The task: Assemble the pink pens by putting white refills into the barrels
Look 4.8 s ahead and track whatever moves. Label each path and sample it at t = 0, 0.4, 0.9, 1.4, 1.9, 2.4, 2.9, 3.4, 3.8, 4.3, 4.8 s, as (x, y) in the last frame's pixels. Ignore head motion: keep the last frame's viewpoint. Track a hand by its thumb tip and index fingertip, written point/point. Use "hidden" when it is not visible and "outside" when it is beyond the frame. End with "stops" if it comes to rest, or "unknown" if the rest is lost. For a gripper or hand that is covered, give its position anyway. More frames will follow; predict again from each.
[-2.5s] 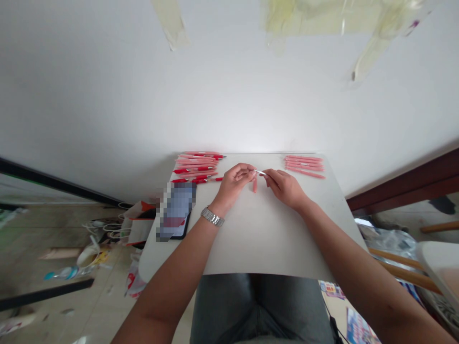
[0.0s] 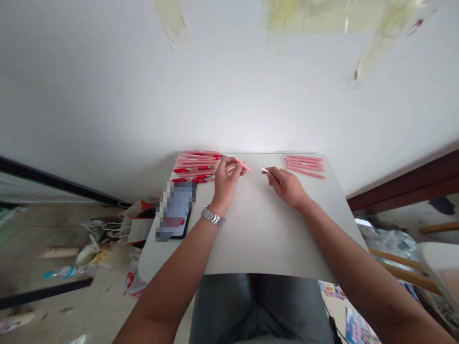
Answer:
pink pen front barrel: (242, 165) (243, 164) (254, 169) (253, 167) (252, 167) (253, 167) (254, 168) (254, 169) (255, 165) (278, 161) (300, 150)
pink pen rear barrel: hidden hidden hidden hidden hidden hidden hidden hidden hidden (274, 186) (280, 177)
left hand: (243, 162)/(240, 164) (243, 161)/(239, 163) (256, 170)/(251, 169) (253, 167)/(255, 168) (248, 164)/(255, 168) (250, 166)/(253, 166) (251, 167)/(254, 167) (251, 167)/(255, 168) (256, 163)/(260, 163) (261, 165)/(268, 161) (265, 180)/(269, 179)
right hand: (268, 176)/(263, 175) (267, 176)/(263, 177) (266, 180)/(256, 174) (267, 177)/(260, 165) (266, 180)/(258, 165) (265, 179)/(258, 166) (265, 179)/(259, 166) (264, 179)/(258, 169) (264, 178)/(258, 173) (280, 165)/(274, 176) (301, 150)/(293, 165)

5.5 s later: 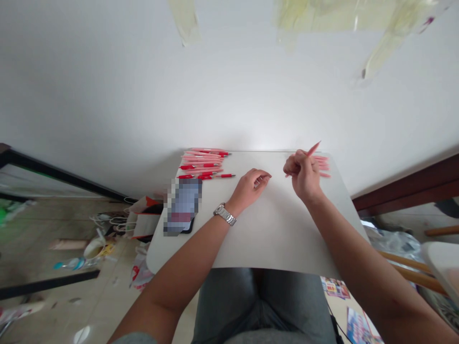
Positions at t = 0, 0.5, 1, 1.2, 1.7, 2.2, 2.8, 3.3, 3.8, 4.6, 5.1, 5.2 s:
pink pen front barrel: (312, 150) (303, 151) (299, 151) (299, 155) (279, 152) (278, 149) (282, 145) (280, 145) (278, 148) (285, 140) (281, 143) (281, 143)
pink pen rear barrel: (289, 173) (281, 178) (277, 173) (272, 173) (268, 174) (269, 170) (269, 170) (266, 172) stops
right hand: (293, 152)/(295, 170) (291, 149)/(295, 168) (294, 147)/(281, 160) (289, 152)/(285, 163) (266, 155)/(272, 169) (267, 150)/(266, 163) (270, 146)/(272, 161) (271, 146)/(271, 164) (270, 146)/(270, 160) (282, 135)/(276, 154) (278, 137)/(274, 154) (276, 139)/(274, 155)

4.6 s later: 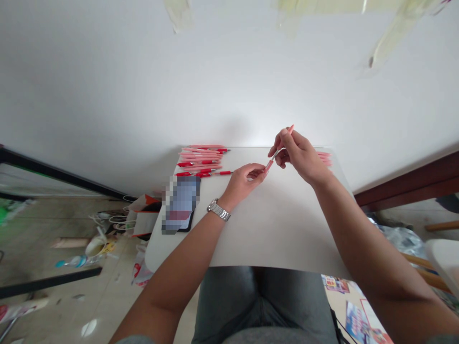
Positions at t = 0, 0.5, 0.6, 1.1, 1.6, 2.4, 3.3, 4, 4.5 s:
pink pen front barrel: (288, 134) (283, 137) (283, 137) (283, 138) (281, 137) (277, 143) (281, 139) (274, 142) (277, 143)
left hand: (268, 175)/(268, 171) (266, 175)/(267, 171) (267, 175)/(267, 171) (266, 175)/(267, 171) (268, 172)/(268, 170) (269, 173)/(269, 170) (270, 172)/(269, 170) (269, 171)/(270, 170) (268, 170)/(262, 164)
right hand: (284, 128)/(278, 149) (280, 131)/(276, 149) (278, 133)/(275, 150) (277, 133)/(275, 153) (271, 138)/(273, 157) (269, 141)/(272, 160) (270, 138)/(274, 159) (265, 140)/(269, 159) (274, 140)/(269, 158)

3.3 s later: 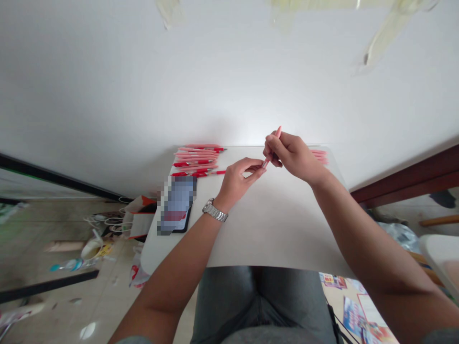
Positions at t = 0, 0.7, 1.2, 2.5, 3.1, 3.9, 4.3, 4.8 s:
pink pen front barrel: (276, 138) (269, 141) (273, 142) (281, 143) (287, 145) (284, 152) (285, 152) (284, 145)
pink pen rear barrel: (264, 165) (262, 171) (259, 169) (268, 175) (268, 175) (267, 171) (268, 172) (268, 181)
left hand: (266, 171)/(266, 169) (265, 171)/(266, 169) (264, 169)/(258, 163) (274, 177)/(268, 190) (272, 176)/(269, 188) (266, 174)/(263, 187) (269, 174)/(265, 189) (273, 174)/(272, 190)
right hand: (265, 138)/(270, 158) (260, 139)/(265, 158) (269, 139)/(265, 157) (278, 133)/(276, 146) (298, 129)/(286, 156) (296, 140)/(280, 160) (292, 142)/(280, 162) (293, 133)/(281, 158)

